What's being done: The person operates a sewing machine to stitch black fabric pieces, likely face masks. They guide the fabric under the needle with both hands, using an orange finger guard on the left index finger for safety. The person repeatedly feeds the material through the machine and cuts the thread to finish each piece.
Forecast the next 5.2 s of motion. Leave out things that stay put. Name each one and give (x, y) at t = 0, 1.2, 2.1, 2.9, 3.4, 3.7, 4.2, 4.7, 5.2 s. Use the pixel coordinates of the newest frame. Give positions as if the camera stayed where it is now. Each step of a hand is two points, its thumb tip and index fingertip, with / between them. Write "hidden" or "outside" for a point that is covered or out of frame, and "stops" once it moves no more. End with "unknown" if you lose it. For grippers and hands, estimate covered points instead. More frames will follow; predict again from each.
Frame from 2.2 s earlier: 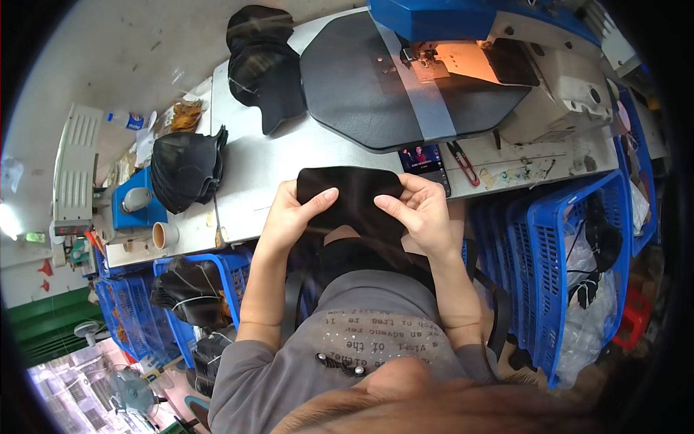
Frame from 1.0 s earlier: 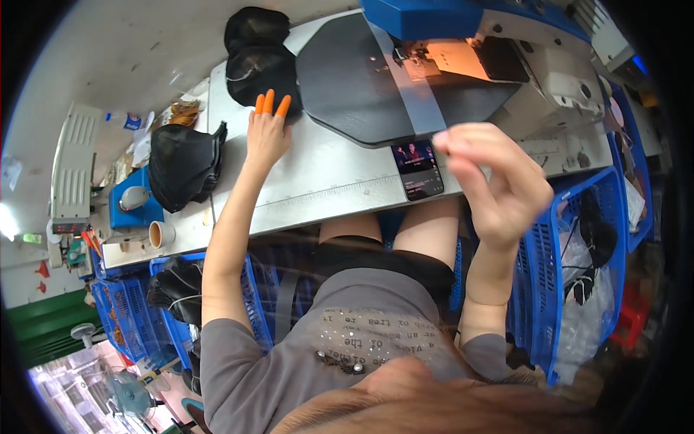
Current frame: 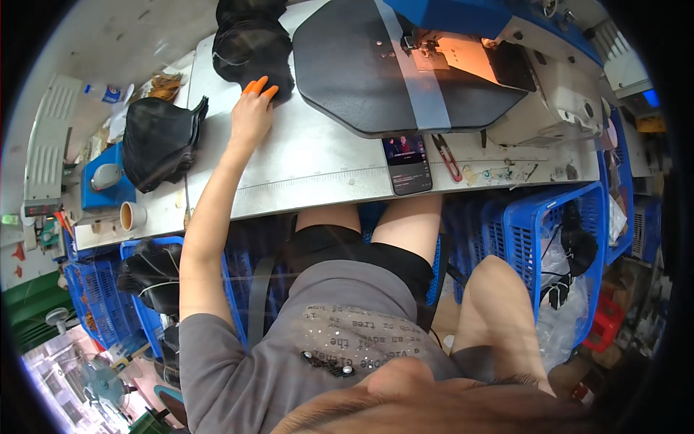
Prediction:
black fabric piece: (254, 56) (330, 32) (337, 4) outside outside outside (398, 21) (381, 10) (385, 40)
left hand: (268, 101)/(268, 93) (374, 103)/(399, 86) (384, 88)/(395, 62) (370, 61)/(390, 48) (372, 64)/(388, 50) (378, 66)/(391, 48) (359, 79)/(388, 56) (354, 56)/(380, 43) (375, 62)/(380, 38)

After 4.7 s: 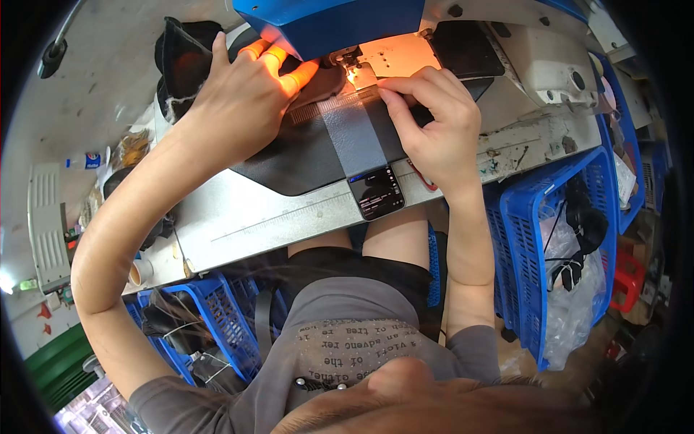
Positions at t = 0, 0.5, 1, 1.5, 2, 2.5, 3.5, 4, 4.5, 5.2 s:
black fabric piece: (233, 76) (245, 120) (235, 116) (196, 176) (141, 162) (130, 209) (133, 195) stops
black fabric piece: (176, 101) (176, 101) (176, 101) (176, 101) (176, 101) (176, 101) (185, 102) (224, 81) (223, 80) (222, 45)
left hand: (279, 91)/(306, 64) (304, 91)/(304, 60) (303, 81)/(287, 65) (279, 183)/(267, 139) (151, 162)/(151, 151) (179, 186)/(151, 176) (181, 78)/(182, 81) (325, 138)/(335, 114) (323, 126)/(327, 94) (309, 95)/(322, 69)
right hand: (390, 92)/(390, 84) (388, 92)/(390, 90) (389, 92)/(391, 87) (395, 88)/(396, 86) (403, 84)/(403, 80) (402, 84)/(402, 80) (396, 83)/(397, 80) (355, 111)/(368, 94) (358, 93)/(365, 83) (380, 84)/(380, 76)

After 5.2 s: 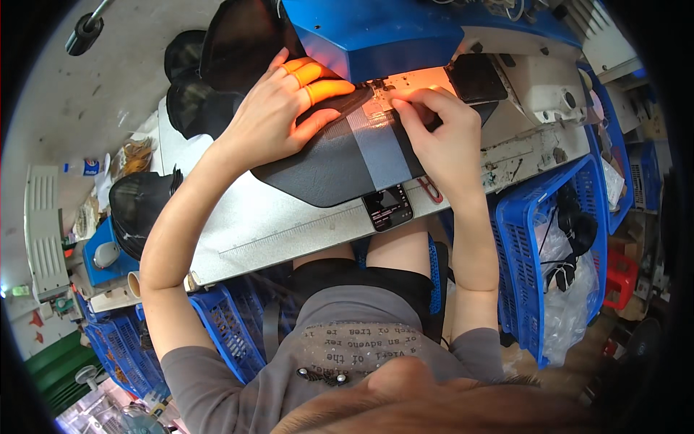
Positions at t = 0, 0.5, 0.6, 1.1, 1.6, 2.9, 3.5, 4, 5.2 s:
black fabric piece: (249, 56) (245, 64) (246, 62) (247, 63) (251, 57) (257, 120) (244, 85) (266, 133) (235, 154)
left hand: (331, 112)/(342, 88) (327, 123)/(337, 94) (325, 123)/(335, 94) (328, 118)/(336, 91) (329, 116)/(333, 92) (317, 136)/(332, 103) (315, 114)/(328, 86) (332, 117)/(330, 82) (280, 198)/(278, 158)
right hand: (399, 105)/(399, 98) (399, 116)/(399, 107) (387, 110)/(388, 102) (377, 109)/(376, 97) (459, 145)/(458, 134) (405, 140)/(402, 130) (406, 142)/(403, 132) (406, 139)/(403, 130) (413, 128)/(407, 119)

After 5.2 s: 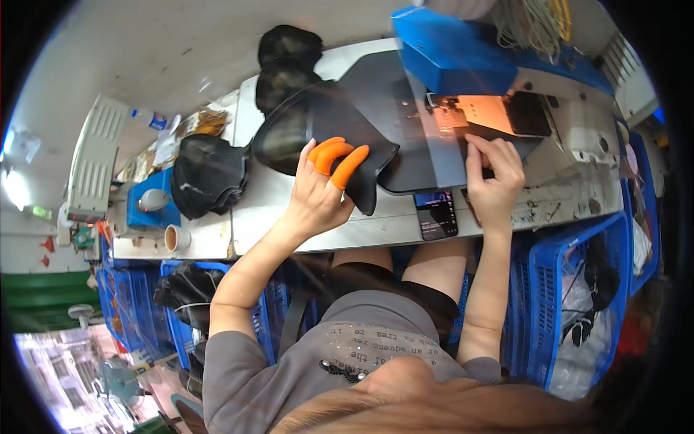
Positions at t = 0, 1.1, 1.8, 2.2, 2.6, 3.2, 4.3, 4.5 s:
black fabric piece: (320, 136) (270, 136) stops
black fabric piece: (282, 87) (292, 89) (346, 98) (348, 85) (348, 79) (345, 88) (349, 98) (347, 99)
left hand: (346, 187)/(357, 148) (304, 95)/(297, 99) (411, 154)/(420, 126) (417, 137)/(419, 111) (411, 130)/(415, 106) (399, 126)/(415, 105) (400, 121)/(405, 101) (405, 116)/(407, 94)
right hand: (472, 148)/(468, 139) (471, 146)/(468, 140) (441, 140)/(449, 130) (441, 122)/(449, 115) (446, 125)/(447, 116) (470, 142)/(469, 134) stops

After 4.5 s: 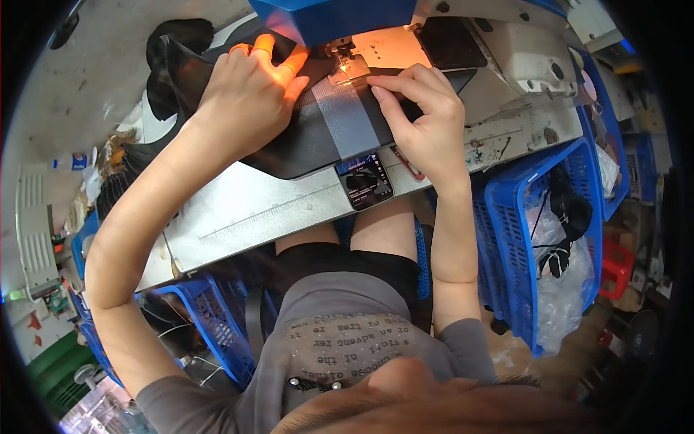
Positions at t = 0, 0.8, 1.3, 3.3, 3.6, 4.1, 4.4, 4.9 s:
black fabric piece: (217, 85) (229, 122) (158, 181) (117, 210) (140, 198) (155, 187) (153, 187) (148, 175)
black fabric piece: (162, 95) (162, 95) (162, 95) (162, 95) (162, 95) (162, 95) (162, 95) (179, 91)
stack of black fabric pieces: (124, 179) (124, 179) (124, 179) (125, 215) (131, 210) (133, 207) (129, 209) (127, 197)
left hand: (297, 79)/(297, 54) (317, 73)/(294, 59) (303, 160)/(283, 112) (186, 194)/(150, 171) (208, 182)/(174, 155) (216, 177)/(183, 155) (218, 160)/(186, 143) (218, 106)/(218, 98)
right hand: (378, 91)/(376, 82) (380, 94)/(377, 84) (380, 92)/(377, 84) (395, 86)/(391, 77) (394, 86)/(390, 78) (388, 88)/(385, 81) stops

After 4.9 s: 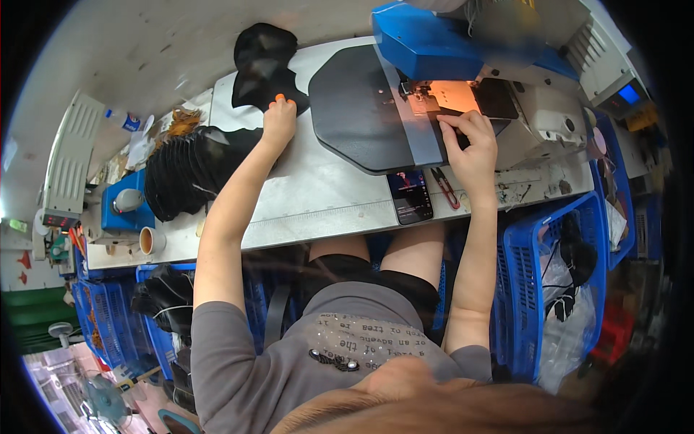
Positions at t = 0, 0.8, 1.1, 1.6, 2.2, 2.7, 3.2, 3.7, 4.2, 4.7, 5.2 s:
black fabric piece: (268, 87) (334, 93) (330, 100) (334, 93) (335, 69) (331, 67) (330, 72) (329, 101) (344, 89) (332, 79) (337, 106)
left hand: (289, 115)/(290, 107) (386, 135)/(380, 122) (382, 143)/(389, 125) (386, 131)/(399, 108) (383, 118)/(401, 101) (373, 112)/(390, 96) (370, 113)/(386, 94) (388, 114)/(380, 102) (373, 116)/(378, 107) (373, 104)/(383, 82) (382, 113)/(365, 101)
right hand: (445, 126)/(443, 120) (427, 130)/(427, 126) (424, 129)/(427, 119) (416, 116)/(420, 106) (419, 112)/(420, 103) (442, 124)/(440, 117) stops

